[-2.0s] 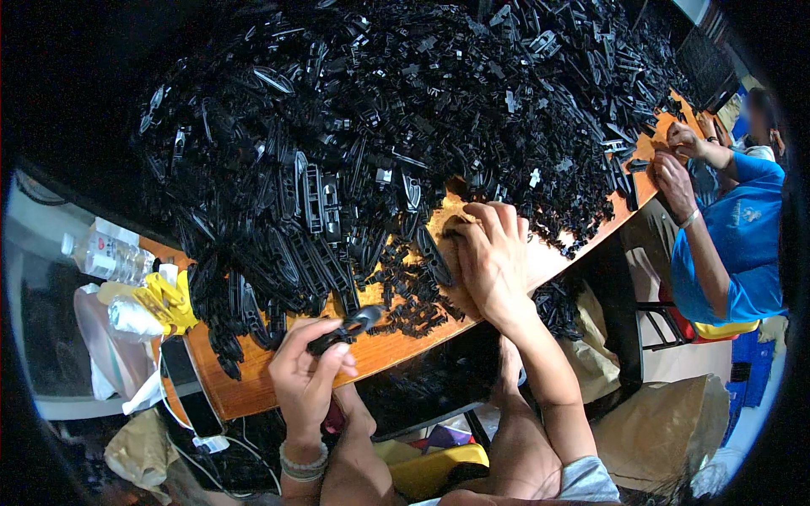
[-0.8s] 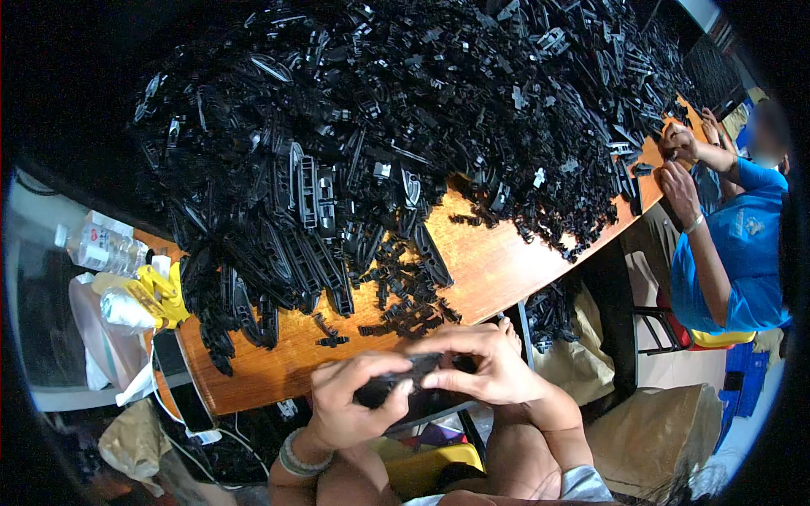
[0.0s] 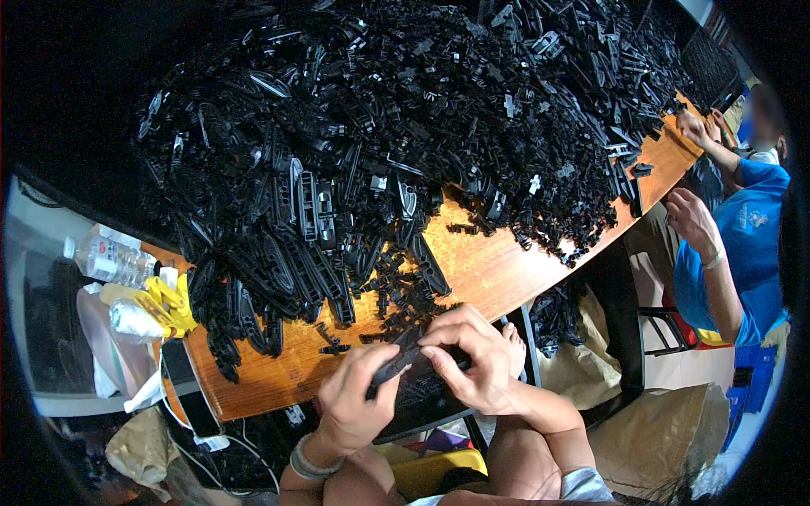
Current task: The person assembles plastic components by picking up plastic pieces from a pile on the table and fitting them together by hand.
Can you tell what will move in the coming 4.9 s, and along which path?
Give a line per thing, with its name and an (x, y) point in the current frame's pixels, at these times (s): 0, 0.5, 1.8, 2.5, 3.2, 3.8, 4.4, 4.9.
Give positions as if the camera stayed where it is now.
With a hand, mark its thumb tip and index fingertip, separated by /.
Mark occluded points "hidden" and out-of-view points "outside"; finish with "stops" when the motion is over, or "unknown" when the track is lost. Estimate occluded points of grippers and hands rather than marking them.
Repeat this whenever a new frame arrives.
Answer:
black oblong plastic housing: (400, 357) (406, 372) (400, 367) hidden hidden hidden hidden hidden
black oblong plastic housing: (308, 205) (308, 205) (308, 205) (308, 205) (382, 316) (385, 346) (406, 383) hidden
small black plastic clip: (463, 229) (463, 229) (463, 229) (464, 229) (430, 300) (398, 342) (418, 382) hidden
left hand: (396, 366)/(392, 344) (401, 378)/(402, 354) (404, 378)/(391, 357) (321, 303)/(338, 265) (375, 329)/(369, 310) (406, 357)/(396, 332) (385, 375)/(384, 363) (303, 293)/(295, 268)
right hand: (428, 349)/(428, 339) (432, 349)/(429, 347) (421, 378)/(412, 351) (480, 250)/(473, 232) (439, 310)/(446, 300) (426, 349)/(414, 337) (434, 391)/(422, 369) (460, 314)/(463, 301)

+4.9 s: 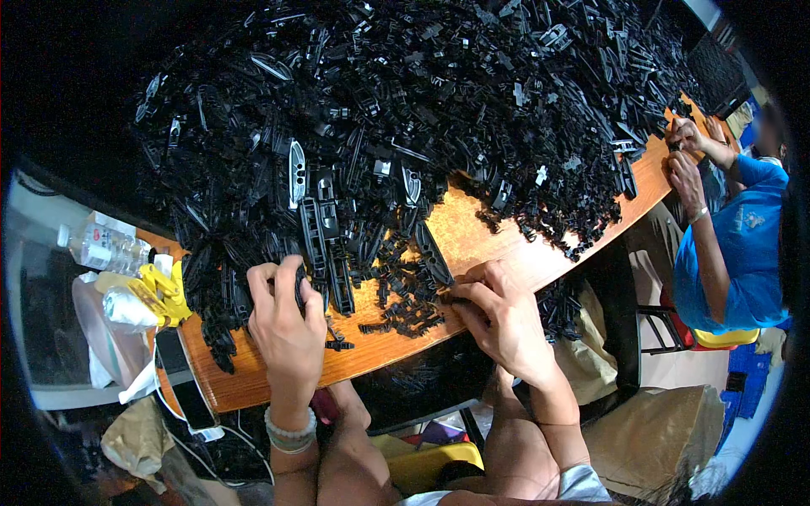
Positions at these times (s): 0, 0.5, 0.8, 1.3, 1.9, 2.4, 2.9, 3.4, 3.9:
black oblong plastic housing: (299, 281) (369, 307) (380, 345) (383, 346) hidden hidden hidden hidden hidden
small black plastic clip: (449, 297) (409, 318) (397, 336) (398, 342) hidden hidden hidden hidden hidden
black oblong plastic housing: hidden hidden hidden hidden hidden hidden (279, 301) (357, 319) (390, 340)
small black plastic clip: hidden hidden hidden hidden hidden hidden (460, 262) (439, 291) (406, 331)
left hand: (299, 281)/(291, 256) (346, 335)/(346, 303) (397, 361)/(378, 323) (397, 357)/(384, 330) (338, 363)/(336, 353) (273, 316)/(264, 297) (269, 315)/(267, 295) (342, 337)/(336, 314) (394, 354)/(387, 332)
right hand: (461, 306)/(465, 292) (427, 317)/(422, 302) (413, 335)/(411, 323) (416, 343)/(418, 332) (433, 388)/(417, 370) (436, 322)/(430, 311) (468, 278)/(468, 269) (450, 300)/(447, 282) (423, 344)/(424, 320)

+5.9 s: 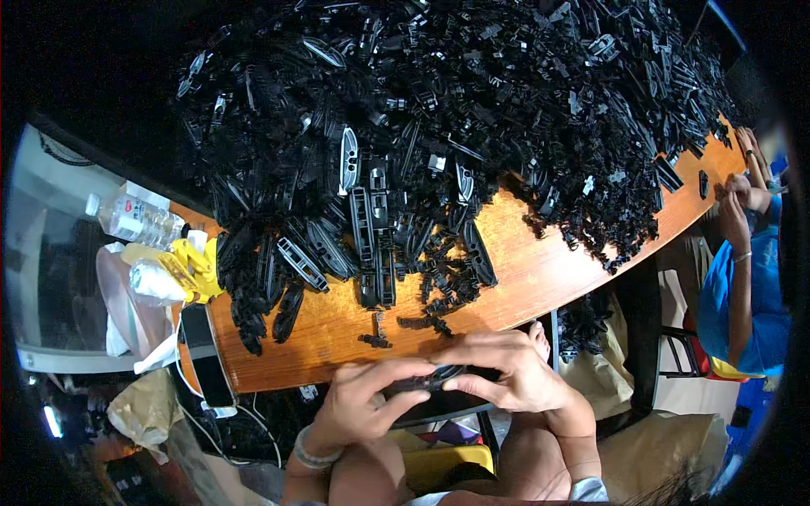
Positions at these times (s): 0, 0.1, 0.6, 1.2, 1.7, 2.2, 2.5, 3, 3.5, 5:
black oblong plastic housing: (287, 312) (287, 312) (306, 334) (465, 365) (429, 351) hidden hidden hidden hidden hidden
small black plastic clip: hidden hidden (466, 300) (451, 336) (438, 345) hidden hidden hidden hidden hidden
black oblong plastic housing: (302, 263) (302, 263) (302, 263) (302, 263) (302, 263) (302, 263) (307, 270) (317, 299) (348, 319) hidden
small black plastic clip: hidden hidden hidden hidden hidden (441, 323) (431, 317) (467, 310) (448, 322) hidden
black oblong plastic housing: hidden hidden hidden hidden hidden hidden hidden hidden (289, 253) (273, 271)
left hand: (419, 392)/(424, 366) (366, 379)/(364, 363) (310, 339)/(285, 334) (439, 360)/(433, 306) (437, 358)/(430, 332) (374, 346)/(390, 337) (300, 284)/(302, 263) (302, 306)/(300, 293) (343, 334)/(319, 293) (277, 287)/(261, 284)
right hand: (452, 381)/(443, 354) (461, 389)/(448, 376) (478, 312)/(482, 304) (466, 341)/(462, 326) (459, 350)/(463, 332) (463, 382)/(458, 360) (439, 333)/(439, 310) (466, 316)/(463, 295) (463, 328)/(459, 315) (425, 332)/(424, 312)

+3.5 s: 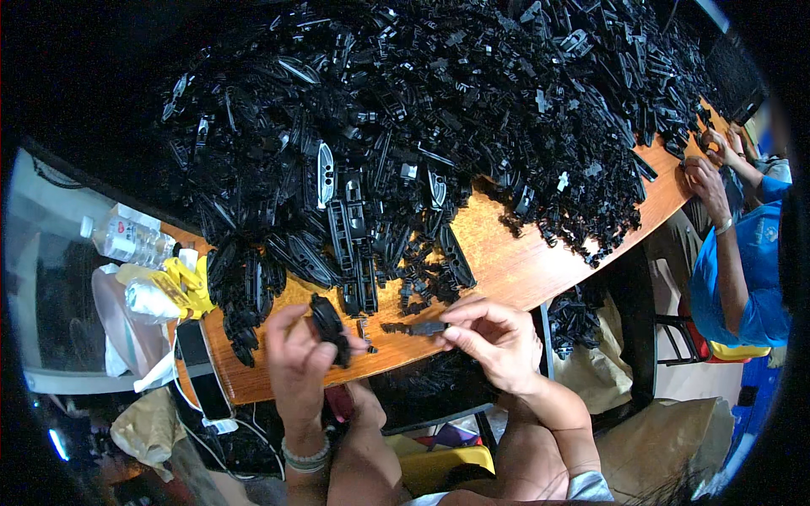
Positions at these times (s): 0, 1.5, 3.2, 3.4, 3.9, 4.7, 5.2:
black oblong plastic housing: (275, 271) (262, 289) hidden hidden hidden hidden hidden
black oblong plastic housing: hidden hidden hidden hidden (300, 273) (406, 343) (402, 373)
small black plastic clip: hidden hidden hidden hidden (416, 307) (423, 338) (421, 366)
left hand: (329, 345)/(305, 307) (267, 305)/(252, 302) (357, 365)/(359, 356) (280, 326)/(289, 322) (295, 291)/(300, 261) (417, 356)/(412, 328) (411, 382)/(413, 363)
right hand: (443, 333)/(439, 320) (409, 339)/(406, 320) (449, 364)/(445, 357) (447, 322)/(450, 324) (426, 329)/(418, 311) (441, 340)/(439, 323) (434, 375)/(428, 349)

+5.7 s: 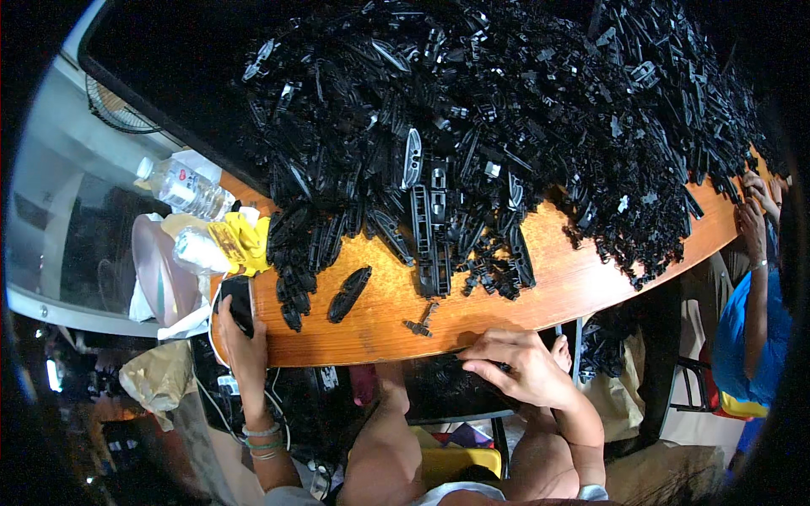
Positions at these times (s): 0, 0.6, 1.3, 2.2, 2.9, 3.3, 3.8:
black oblong plastic housing: (349, 293) (344, 284) (393, 306) (442, 323) (442, 341) (456, 375) hidden
small black plastic clip: hidden (458, 305) (467, 299) (461, 327) (457, 340) (469, 373) hidden
left hand: (255, 319)/(227, 293) (345, 294)/(329, 282) (393, 314)/(384, 287) (441, 338)/(440, 309) (449, 351)/(452, 327) (454, 383)/(453, 367) (392, 255)/(400, 233)
right hand: (471, 370)/(470, 359) (452, 330)/(437, 301) (468, 313)/(475, 305) (475, 334)/(476, 328) (477, 356)/(468, 342) (480, 386)/(473, 360) (414, 336)/(400, 303)

